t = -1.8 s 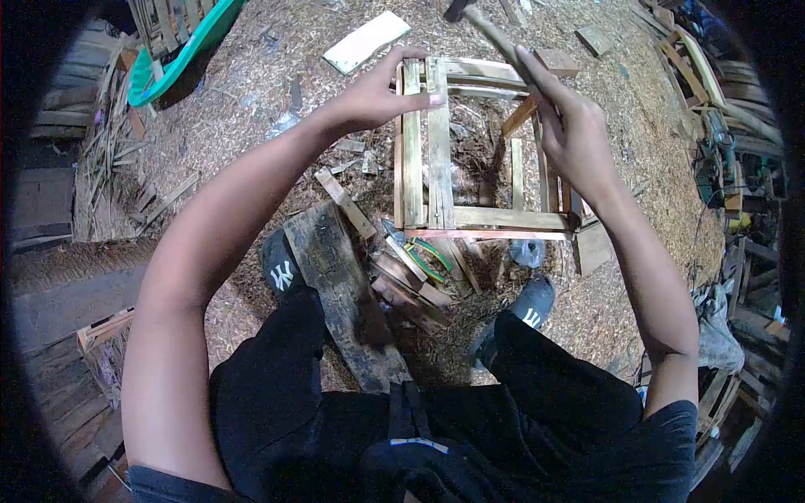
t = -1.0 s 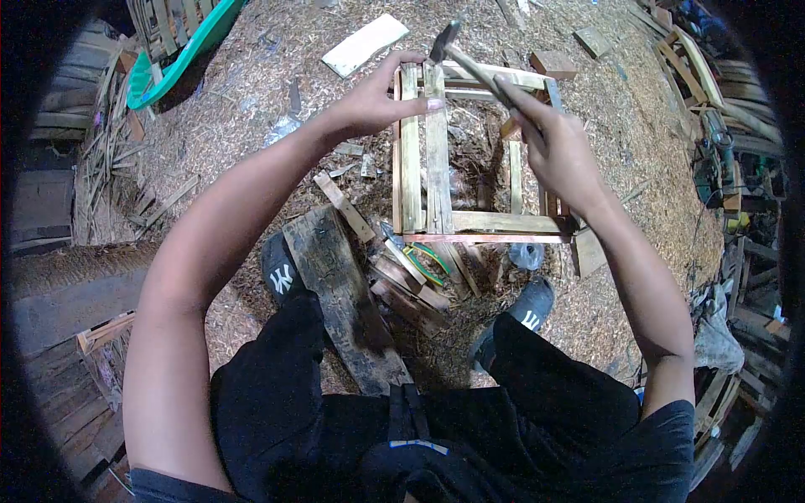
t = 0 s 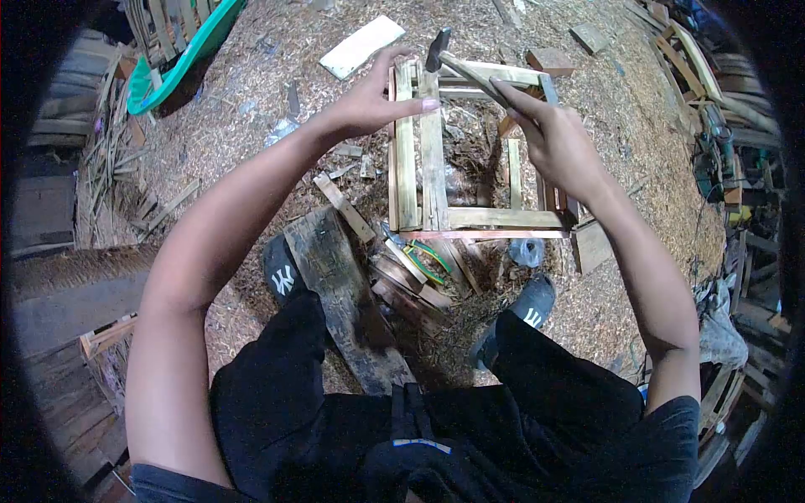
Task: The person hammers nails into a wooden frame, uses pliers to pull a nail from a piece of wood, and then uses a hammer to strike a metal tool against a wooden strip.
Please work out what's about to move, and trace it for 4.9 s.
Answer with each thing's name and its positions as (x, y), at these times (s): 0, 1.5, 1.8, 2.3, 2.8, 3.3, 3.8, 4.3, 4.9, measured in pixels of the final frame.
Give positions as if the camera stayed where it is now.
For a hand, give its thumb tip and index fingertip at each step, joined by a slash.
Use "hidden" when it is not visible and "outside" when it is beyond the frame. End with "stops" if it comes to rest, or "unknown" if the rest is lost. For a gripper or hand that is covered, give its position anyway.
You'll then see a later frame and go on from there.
wooden-handled hammer: (488, 87) (536, 67) (539, 67) (539, 68) (539, 68) (553, 83) (572, 106) (578, 107) (565, 140)
left hand: (431, 102)/(409, 52) (440, 125)/(433, 57) (438, 121)/(436, 60) (441, 111)/(422, 51) (443, 109)/(423, 53) (437, 113)/(400, 49) (429, 120)/(406, 91) (422, 112)/(404, 88) (347, 116)/(342, 104)
right hand: (519, 121)/(499, 85) (550, 88)/(541, 66) (554, 89)/(545, 65) (554, 88)/(547, 66) (552, 89)/(545, 68) (559, 98)/(557, 77) (555, 128)/(568, 135) (552, 134)/(554, 141) (554, 140)/(551, 150)

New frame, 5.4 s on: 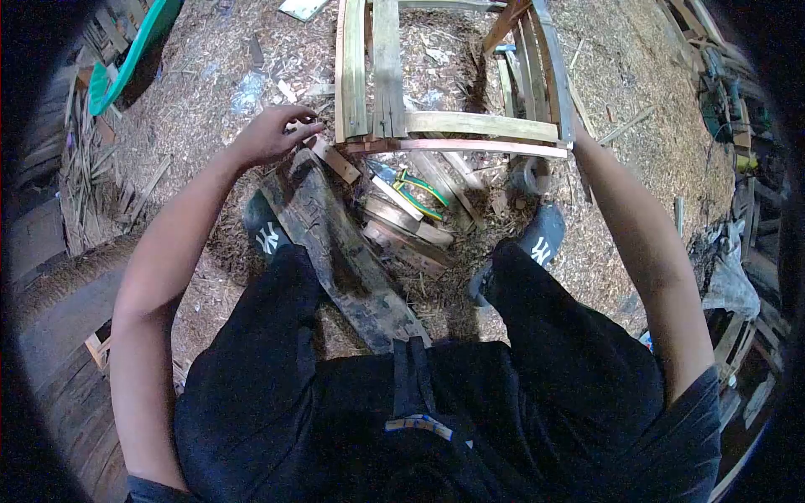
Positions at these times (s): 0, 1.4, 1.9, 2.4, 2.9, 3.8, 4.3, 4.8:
wooden-handled hammer: (576, 103) (510, 111) stops
thin wooden strip with a grey face: hidden (397, 235) (397, 235) (393, 231) (393, 234) (417, 233) (419, 224) (415, 225)
left hand: (316, 125)/(315, 114) (271, 178)/(273, 159) (275, 178)/(276, 158) (276, 177)/(278, 159) stops
right hand: (530, 96)/(527, 97) (438, 209)/(433, 200) (424, 251)/(431, 246) (426, 256)/(431, 239) (415, 237)/(414, 239) (427, 222)/(407, 231) (425, 225)/(421, 204) (420, 228)/(418, 204)

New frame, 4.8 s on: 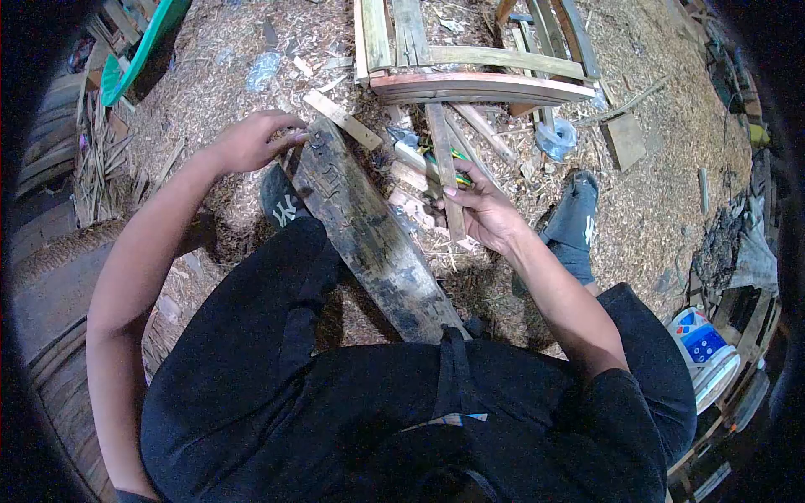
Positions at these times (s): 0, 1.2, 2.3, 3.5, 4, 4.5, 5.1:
thin wooden strip with a grey face: (445, 170) (435, 171) outside outside outside outside outside
left hand: (299, 139)/(301, 125) (299, 141)/(300, 126) (305, 134)/(300, 123) (295, 143)/(294, 133) (293, 145)/(291, 136) (274, 95)/(279, 82) outside
right hand: (448, 188)/(445, 165) (443, 193)/(436, 171) (446, 6)/(449, 0) outside outside outside outside

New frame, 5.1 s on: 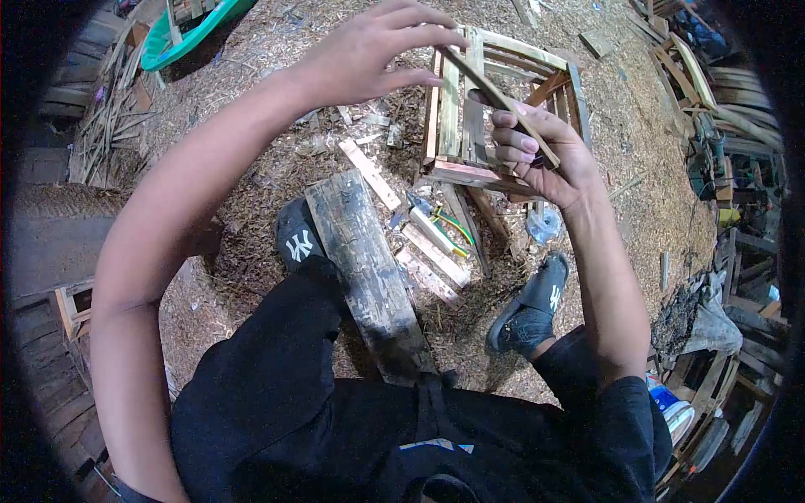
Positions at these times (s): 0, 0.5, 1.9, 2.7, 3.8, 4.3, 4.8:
wooden-handled hammer: hidden hidden hidden (540, 165) (431, 245) (417, 253) (414, 243)
thin wooden strip with a grey face: (497, 101) (446, 101) (336, 157) (338, 195) (338, 229) stops
left hand: (442, 79)/(471, 31) (391, 88)/(416, 71) (302, 165)/(307, 143) (314, 202)/(318, 183) (318, 240)/(305, 247) (318, 237)/(307, 250) (318, 231)/(308, 244)
right hand: (520, 109)/(494, 101) (526, 85)/(492, 85) (612, 126)/(610, 112) (540, 152)/(541, 145) (428, 264)/(426, 235) (424, 261)/(400, 240) (421, 257)/(393, 239)

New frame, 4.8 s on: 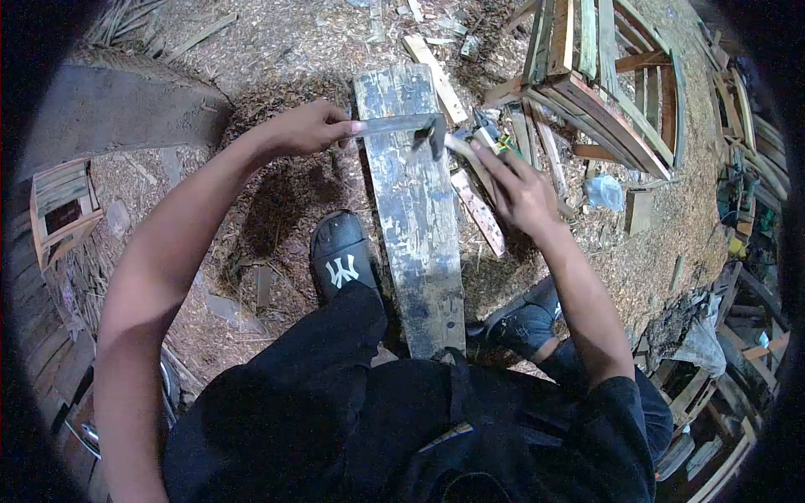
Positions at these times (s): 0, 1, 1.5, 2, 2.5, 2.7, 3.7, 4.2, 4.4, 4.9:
wooden-handled hammer: (482, 167) (490, 171) (487, 169) (491, 162) (490, 152) (492, 150) (492, 133) (497, 134) (493, 147) (498, 141)
thin wooden strip with a grey face: (390, 124) (391, 124) (402, 126) (402, 124) (403, 120) (400, 120) (404, 120) stops
left hand: (364, 127)/(341, 144) (363, 131)/(339, 144) (377, 131)/(352, 144) (381, 129)/(351, 144) (385, 122)/(341, 142) (384, 122)/(343, 142) (382, 122)/(352, 131) stops
right hand: (489, 184)/(469, 154) (497, 179)/(480, 150) (491, 182)/(487, 145) (503, 188)/(488, 142) (500, 172)/(487, 131) (498, 174)/(486, 135) (502, 168)/(487, 121) (507, 171)/(486, 118) (501, 164)/(485, 128) (501, 166)/(489, 123)

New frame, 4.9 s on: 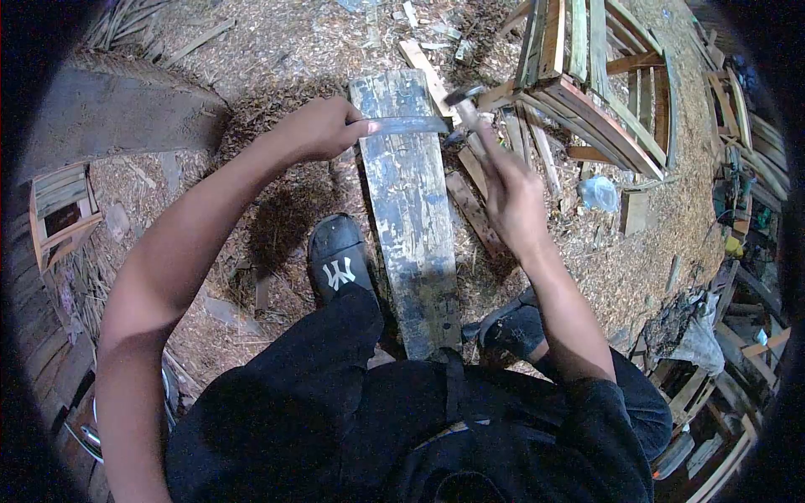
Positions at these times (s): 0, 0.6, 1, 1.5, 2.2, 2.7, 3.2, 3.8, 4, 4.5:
wooden-handled hammer: (488, 145) (511, 184) (498, 209) stops
thin wooden strip with a grey face: (402, 126) (398, 126) (396, 102) (393, 98) (395, 108) (398, 114) (397, 124) (371, 127) (342, 100) (346, 98)
green and yellow pliers: (502, 152) (502, 152) (502, 152) (502, 152) (517, 156) (466, 162) (455, 158) (437, 149) (436, 156) (418, 158)
left hand: (377, 131)/(347, 139) (373, 143)/(353, 141) (355, 120)/(351, 123) (352, 115)/(343, 122) (352, 117)/(343, 142) (354, 122)/(340, 149) (358, 133)/(346, 157) (341, 133)/(319, 153) (309, 116)/(299, 138) (312, 111)/(298, 139)
right hand: (494, 169)/(482, 127) (498, 193)/(499, 162) (520, 165)/(518, 150) (502, 165)/(513, 156) (518, 189)/(499, 163) (472, 194)/(463, 205) (485, 165)/(432, 159) (433, 160)/(423, 146) (422, 150)/(419, 153) (424, 156)/(423, 160)

